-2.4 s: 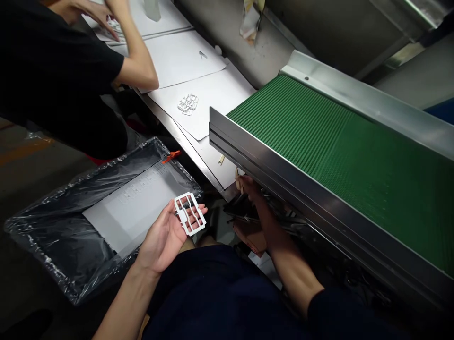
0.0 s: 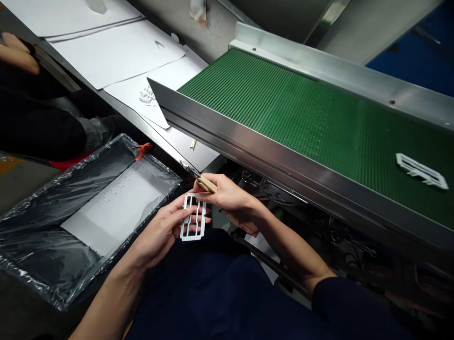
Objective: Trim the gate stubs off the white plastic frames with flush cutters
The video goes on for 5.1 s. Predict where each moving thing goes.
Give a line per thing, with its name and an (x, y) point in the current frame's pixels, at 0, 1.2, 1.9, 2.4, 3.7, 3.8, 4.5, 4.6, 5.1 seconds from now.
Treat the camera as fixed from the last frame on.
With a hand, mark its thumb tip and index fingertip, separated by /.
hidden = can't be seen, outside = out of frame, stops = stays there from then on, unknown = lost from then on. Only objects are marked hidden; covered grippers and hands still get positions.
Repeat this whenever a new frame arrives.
flush cutters with tan handles: (203, 180) (226, 181) (216, 198) (222, 238) (222, 230) (222, 230) (238, 215) (237, 216) (232, 219)
white plastic frame: (193, 217) (196, 197) (191, 211) (198, 245) (201, 245) (202, 246) (198, 230) (195, 228) (197, 233)
left hand: (197, 209)/(201, 191) (184, 214)/(181, 211) (175, 210)/(175, 214) (193, 234)/(197, 238) (195, 230)/(189, 238) (198, 230)/(191, 238) (202, 213)/(215, 211) (194, 202)/(216, 207) (199, 207)/(220, 215)
right hand: (195, 197)/(197, 193) (212, 189)/(216, 189) (203, 211)/(207, 208) (227, 243)/(219, 232) (237, 231)/(233, 223) (236, 228)/(233, 222) (243, 223)/(240, 220) (241, 221)/(236, 213) (239, 223)/(233, 213)

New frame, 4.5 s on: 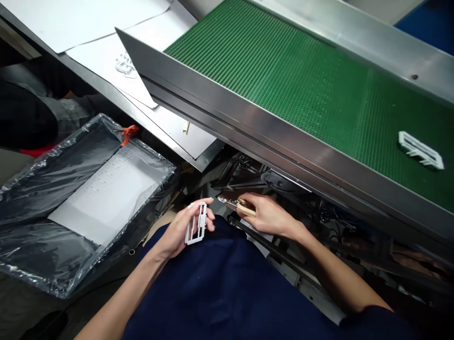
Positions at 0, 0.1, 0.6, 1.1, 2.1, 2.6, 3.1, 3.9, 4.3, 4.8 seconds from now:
flush cutters with tan handles: (238, 205) (237, 205) (232, 209) (232, 211) (268, 194) (435, 102) (404, 132) outside (359, 161) (249, 204)
white plastic frame: (196, 223) (193, 221) (195, 227) (195, 230) (203, 202) (201, 201) (196, 203) (199, 212) (180, 216) (189, 232)
white plastic frame: (421, 150) (421, 150) (421, 150) (421, 150) (421, 150) (421, 150) (416, 134) outside (330, 175) (233, 211)
left hand: (199, 205)/(213, 201) (191, 193)/(215, 198) (196, 199)/(220, 206) (197, 201)/(219, 212) (197, 179)/(214, 177) (194, 175)/(216, 178) (189, 176)/(211, 179) (209, 205)/(215, 189) (193, 195)/(197, 193) (217, 201)/(224, 197)
right hand: (243, 212)/(240, 209) (241, 211)/(236, 203) (239, 213)/(233, 203) (236, 214)/(235, 212) (251, 209)/(255, 212) (396, 126)/(414, 131) (382, 152)/(404, 143) (401, 144)/(431, 133) unknown

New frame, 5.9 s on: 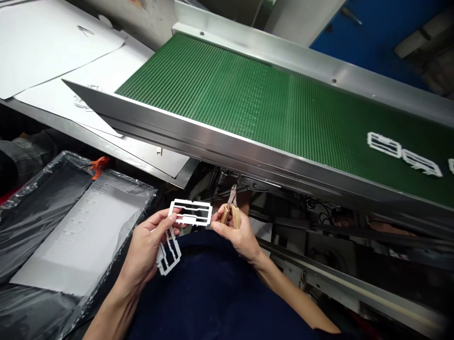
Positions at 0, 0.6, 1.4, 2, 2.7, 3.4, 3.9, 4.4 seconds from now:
flush cutters with tan handles: (231, 209) (236, 202) (236, 200) (226, 210) (218, 221) (226, 233) (226, 231) (226, 229)
white plastic frame: (168, 252) (172, 253) (170, 254) (170, 237) (179, 233) (187, 230) (187, 230) (191, 231)
white plastic frame: (191, 212) (196, 210) (197, 209) (198, 247) (202, 260) stops
left hand: (179, 216)/(180, 210) (179, 212)/(186, 208) (178, 214)/(188, 211) (204, 213)/(206, 215) (206, 230)/(201, 238) (205, 228)/(198, 238) (206, 229)/(198, 240) (209, 229)/(202, 240)
right hand: (213, 223)/(218, 217) (214, 211)/(220, 208) (217, 206)/(222, 205) (212, 226)/(214, 223) (206, 237)/(208, 232) (234, 237)/(228, 227) (231, 236)/(233, 227) (242, 231)/(244, 231)

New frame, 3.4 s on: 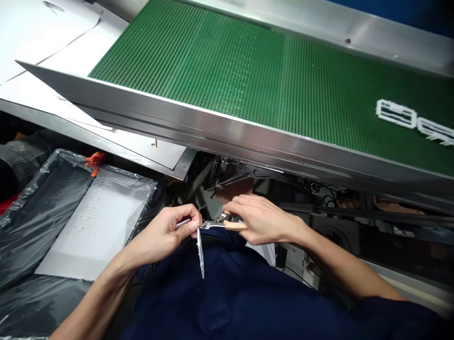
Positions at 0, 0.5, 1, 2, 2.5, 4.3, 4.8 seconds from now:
flush cutters with tan handles: (226, 223) (226, 221) (225, 220) (221, 190) (228, 192) hidden hidden
white plastic frame: (184, 223) (185, 223) (189, 224) (195, 218) (189, 239) hidden hidden
white plastic frame: (201, 252) (200, 253) (203, 254) (208, 229) (184, 217) hidden hidden
left hand: (203, 221)/(196, 231) (204, 221)/(197, 232) (207, 221)/(201, 232) (211, 215)/(214, 206) (185, 198)/(198, 192) unknown
right hand: (234, 227)/(228, 217) (231, 227)/(233, 217) (242, 220)/(244, 220) (209, 203)/(215, 204) (215, 204)/(218, 200) unknown

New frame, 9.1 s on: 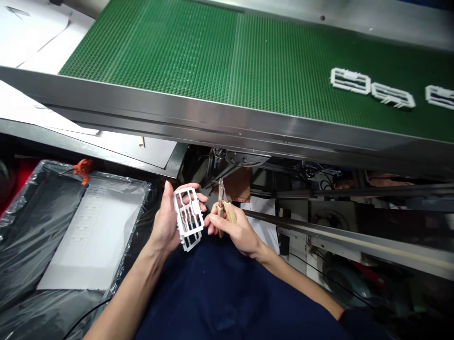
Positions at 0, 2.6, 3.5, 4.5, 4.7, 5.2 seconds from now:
flush cutters with tan handles: (224, 206) (388, 8) (226, 180) (224, 184) stops
white plastic frame: (190, 231) (185, 212) (175, 230) (174, 229) (174, 230) (167, 227)
white plastic frame: (189, 211) (178, 205) (172, 224) (171, 226) (171, 226) (165, 224)
white plastic frame: (350, 81) (341, 74) (199, 202) (196, 203) (198, 203) (200, 206)
left hand: (172, 184)/(197, 186) (184, 184)/(189, 186) (186, 196)/(183, 202) (185, 196)/(182, 201) (187, 197)/(183, 203) (184, 193)/(184, 197)
right hand: (211, 215)/(213, 217) (368, 51)/(379, 37) (212, 187)/(216, 190) (211, 192)/(213, 188) (207, 199)/(213, 190) (206, 203)/(212, 196)

